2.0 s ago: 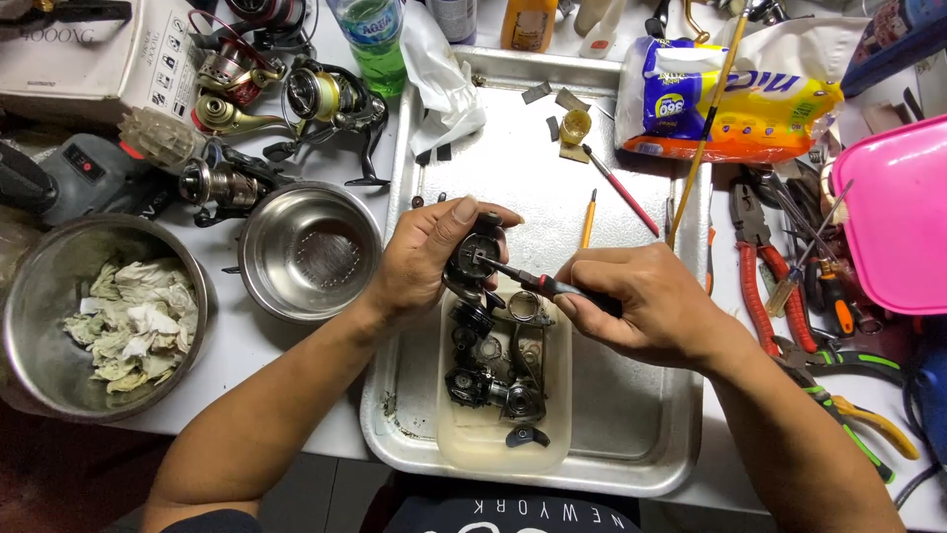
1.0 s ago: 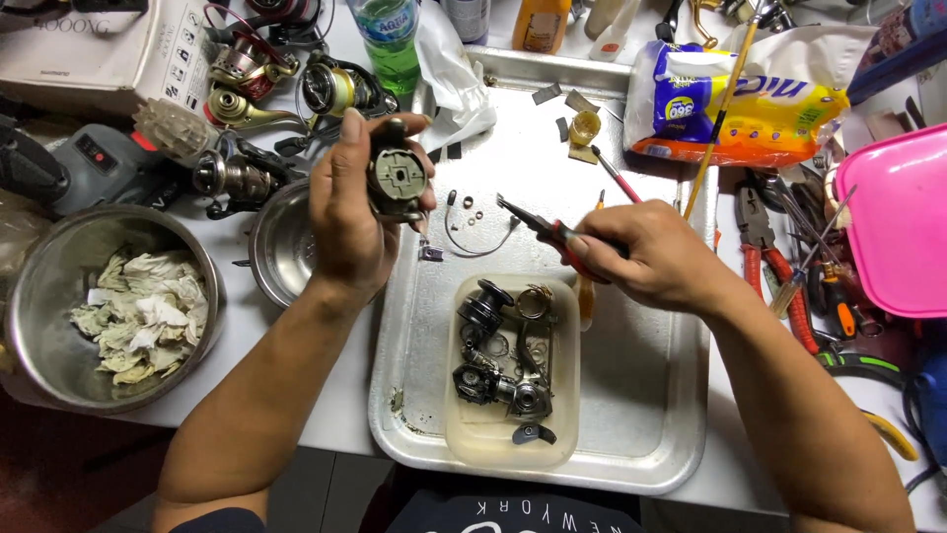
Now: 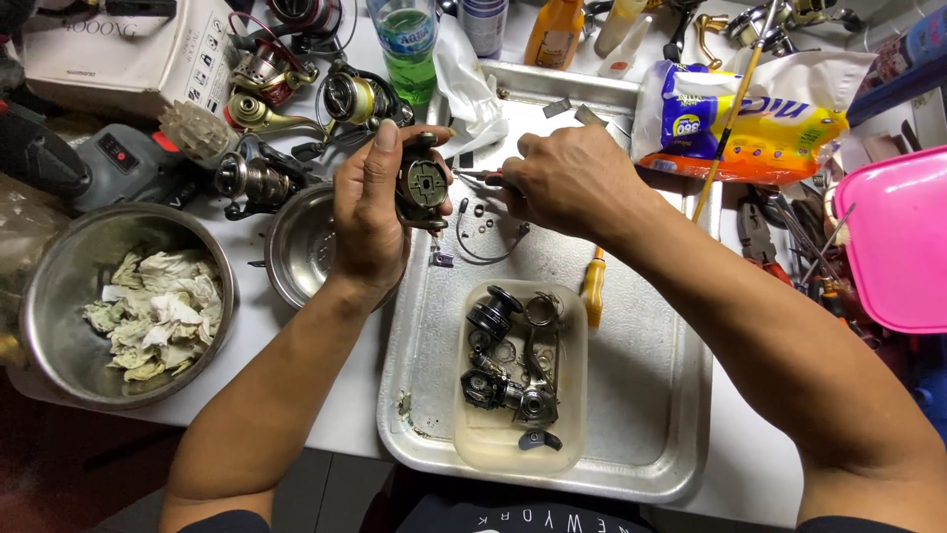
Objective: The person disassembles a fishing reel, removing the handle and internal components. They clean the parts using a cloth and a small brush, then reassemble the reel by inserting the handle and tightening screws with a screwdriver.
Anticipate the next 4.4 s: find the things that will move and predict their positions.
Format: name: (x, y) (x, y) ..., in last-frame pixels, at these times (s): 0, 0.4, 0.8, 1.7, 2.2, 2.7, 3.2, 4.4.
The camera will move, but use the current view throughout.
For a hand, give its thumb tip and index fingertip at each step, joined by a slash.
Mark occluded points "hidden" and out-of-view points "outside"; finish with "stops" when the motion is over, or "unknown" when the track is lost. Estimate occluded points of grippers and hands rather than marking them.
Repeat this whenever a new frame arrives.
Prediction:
red-handled needle-nose pliers: (506, 182) (522, 198) (666, 226) (651, 328) (634, 327) stops
round black reel rotor: (423, 184) (437, 192) (507, 234) (523, 224) (543, 234) (553, 218) (533, 140) (543, 154)
left hand: (386, 128)/(442, 132) (397, 136)/(459, 138) (492, 202)/(517, 190) (523, 236)/(510, 187) (548, 265)/(531, 205) (546, 268)/(498, 159) (521, 229)/(508, 245) (548, 259)/(549, 242)
right hand: (515, 194)/(532, 183) (534, 217)/(557, 206) (668, 238)/(691, 214) (632, 348)/(672, 329) (581, 296)/(598, 225) (555, 251)/(549, 196) (537, 172)/(553, 124) (558, 377)/(559, 369)

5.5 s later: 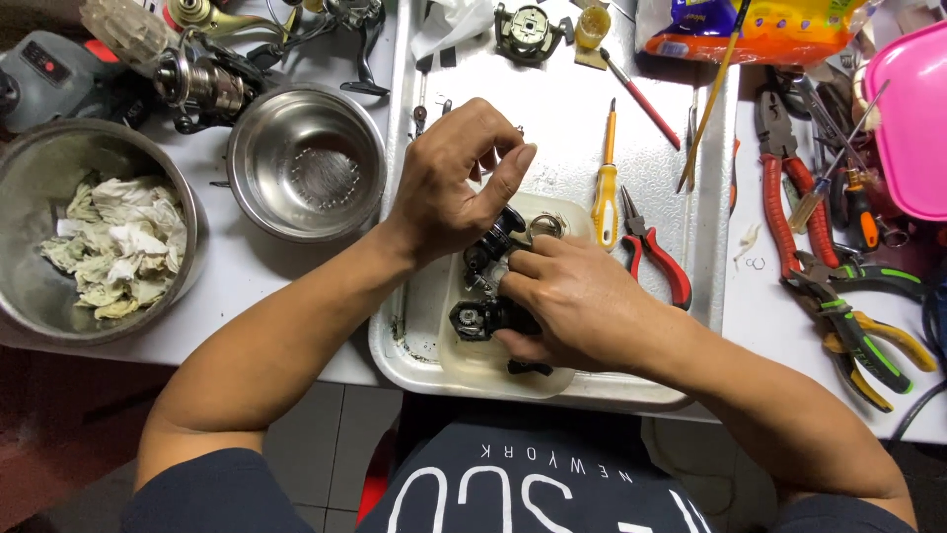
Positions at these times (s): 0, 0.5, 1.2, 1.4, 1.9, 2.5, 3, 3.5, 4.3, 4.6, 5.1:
black reel gear housing: (481, 318) (550, 180) (523, 155) (524, 157) (529, 184) (537, 199) (538, 196) (528, 203) (562, 172) (552, 184) (541, 183)
left hand: (526, 148)/(513, 162) (493, 151)/(525, 134) (506, 173)/(540, 108) (495, 159)/(543, 109) (507, 173)/(556, 140) (514, 189)/(548, 161) (517, 180)/(558, 152) (521, 165)/(557, 155) (551, 205)/(569, 136) (567, 217)/(588, 147) (559, 223)/(556, 157)
right hand: (495, 335)/(528, 302) (571, 205)/(561, 199) (585, 189)/(576, 191) (604, 157)/(589, 166) (585, 191)/(586, 151) (557, 255)/(568, 150) (555, 245)/(575, 146) (536, 247)/(565, 146) (569, 192)/(541, 126) (568, 190)/(541, 146) (577, 212)/(570, 184)

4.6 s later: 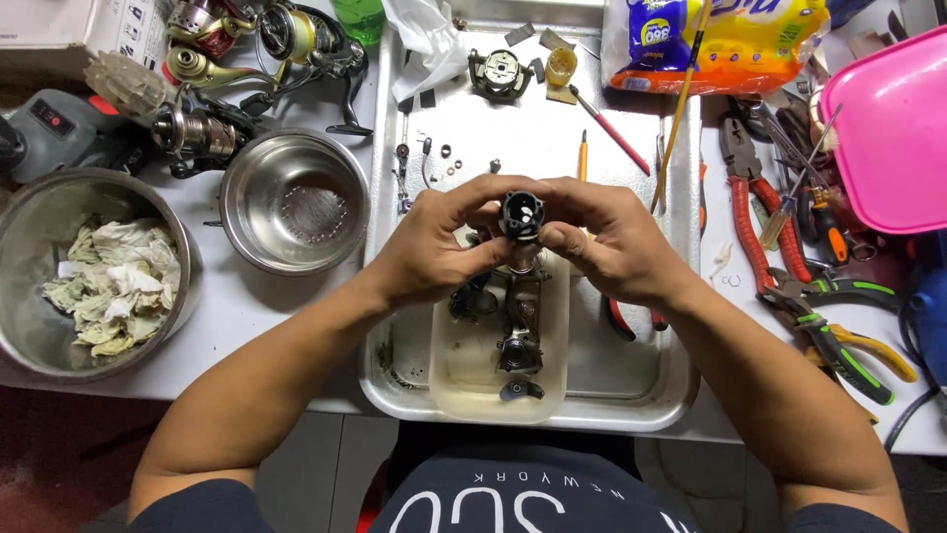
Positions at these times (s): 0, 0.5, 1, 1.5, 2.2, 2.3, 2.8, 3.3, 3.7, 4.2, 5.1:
black reel gear housing: (521, 215) (510, 214) (508, 206) (510, 212) (512, 215) (510, 209) (458, 155) (465, 160) stops
reel side body with T-shaped foot: (519, 341) (519, 341) (519, 341) (519, 341) (519, 341) (519, 341) (519, 341) (519, 341) (509, 348) (524, 294) (514, 333)
left hand: (533, 246)/(548, 182) (526, 252)/(520, 191) (528, 243)/(515, 189) (528, 250)/(522, 188) (532, 251)/(529, 183) (526, 237)/(525, 182) (473, 177)/(466, 155) (484, 182)/(472, 155) (492, 184)/(477, 158) (487, 183)/(476, 156) (492, 190)/(474, 155)
right hand: (533, 221)/(508, 180) (544, 241)/(536, 215) (554, 224)/(541, 207) (538, 239)/(533, 222) (542, 235)/(541, 217) (537, 236)/(535, 222) (546, 220)/(552, 208) (507, 373)/(520, 341) (523, 368)/(529, 345) (557, 331)/(535, 298) (489, 359)/(499, 349)

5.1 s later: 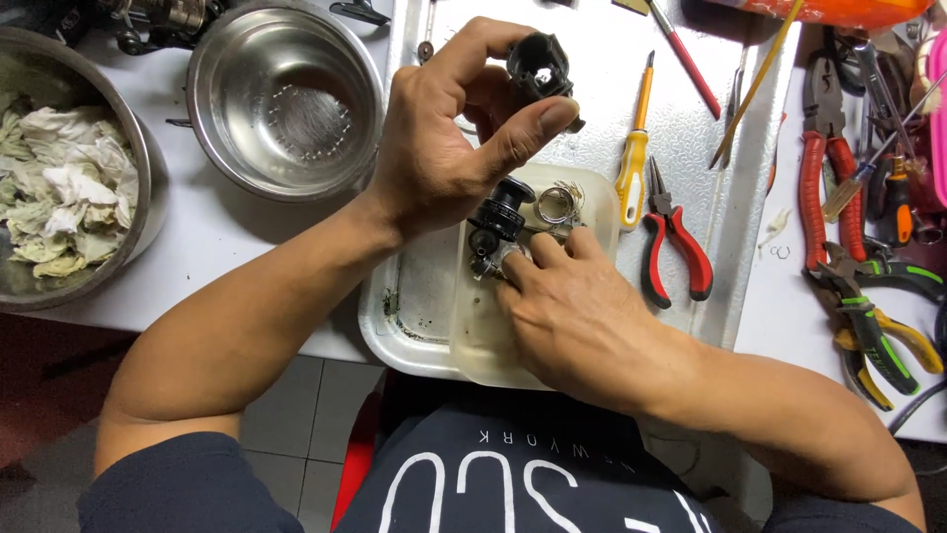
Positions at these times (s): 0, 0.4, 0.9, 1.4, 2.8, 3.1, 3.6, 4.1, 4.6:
reel side body with T-shaped foot: (564, 299) (552, 313) (572, 312) (572, 312) (572, 312) (572, 312) (577, 341) (621, 313) (670, 196)
small translucent plastic strip: hidden hidden (528, 225) (547, 224) (562, 238) stops
right hand: (511, 317)/(521, 306) (532, 329)/(540, 302) (555, 245)/(564, 228) (551, 331)/(562, 326) (624, 277)/(606, 249) (573, 312)/(581, 303) (557, 331)/(572, 323) (625, 310)/(587, 285) (678, 192)/(655, 161)

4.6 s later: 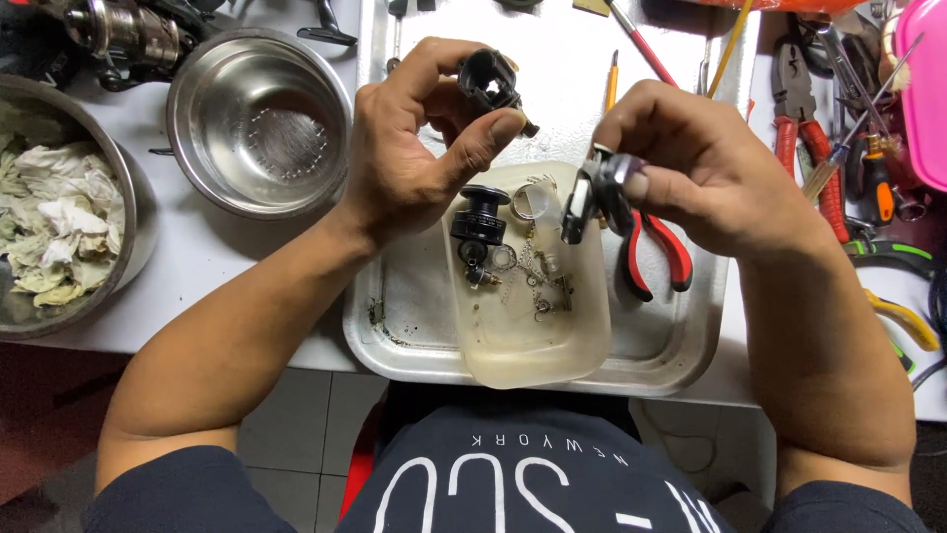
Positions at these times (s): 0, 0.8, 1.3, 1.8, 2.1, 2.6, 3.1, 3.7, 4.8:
black reel gear housing: (490, 83) (490, 86) (494, 88) (495, 91) (495, 92) (497, 94) (424, 24) outside (395, 1)
reel side body with T-shaped foot: (604, 190) (535, 267) (543, 284) (548, 278) stops
small curved black cover: (534, 345) (534, 345) (534, 345) (534, 345) (484, 308) (480, 303) (471, 298) (505, 31) (450, 11)
left hand: (520, 119)/(500, 72) (522, 125)/(502, 78) (523, 127)/(503, 81) (524, 129)/(501, 81) (523, 131)/(501, 82) (525, 135)/(510, 86) (440, 56)/(442, 17) outside (392, 23)/outside
right hand: (626, 185)/(607, 156) (556, 244)/(570, 244) (537, 268)/(524, 243) (494, 316)/(512, 308) (509, 310)/(512, 301) (562, 216)/(584, 202) (492, 326)/(505, 306) (528, 33)/(523, 25) (493, 59)/(499, 24)

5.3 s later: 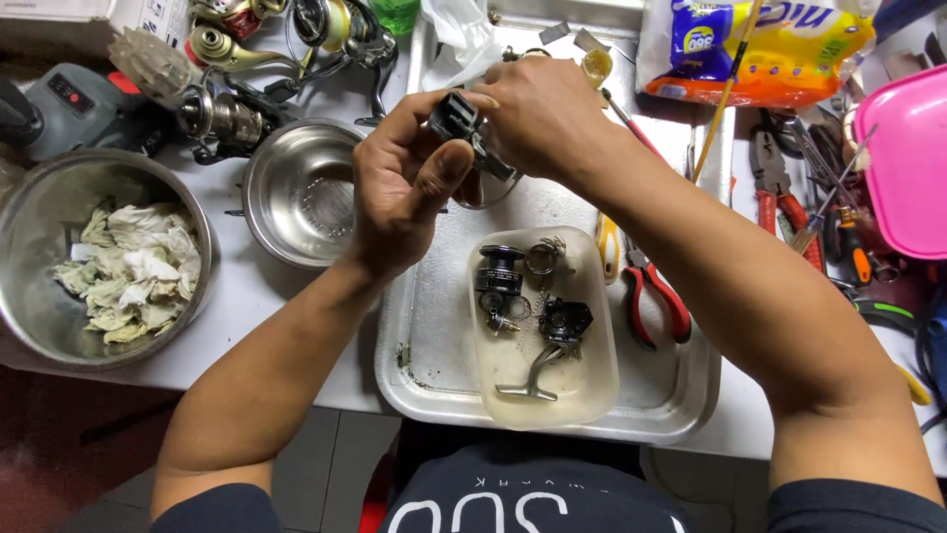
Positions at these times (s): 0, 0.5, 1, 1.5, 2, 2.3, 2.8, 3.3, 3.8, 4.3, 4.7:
black reel gear housing: (463, 126) (522, 207) (575, 242) (540, 176) (498, 141) (473, 118) (482, 144) (475, 160) (426, 116) (401, 115) (474, 178)
yellow screwdriver: (607, 234) (607, 234) (607, 234) (607, 234) (607, 234) (607, 234) (651, 184) (673, 175) (490, 17) outside (634, 153)
white cleaning cloth: (463, 38) (463, 38) (463, 38) (463, 38) (463, 38) (463, 38) (463, 38) (463, 38) (454, 4) (485, 42) (518, 124)
left hand: (465, 152)/(481, 108) (514, 238)/(543, 155) (563, 283)/(603, 188) (533, 213)/(555, 130) (453, 112)/(524, 96) (438, 105)/(491, 65) (464, 135)/(500, 99) (483, 140)/(492, 125) (432, 105)/(442, 78) (436, 106)/(430, 63) (535, 173)/(526, 142)
right hand: (483, 114)/(474, 112) (533, 144)/(527, 147) (616, 231)/(592, 221) (653, 157)/(647, 161) (728, 153)/(735, 155) (645, 172)/(667, 180) (608, 195)/(631, 201) (641, 189)/(641, 174) (473, 46)/(496, 18) (512, 17)/(521, 31) (537, 172)/(516, 159)

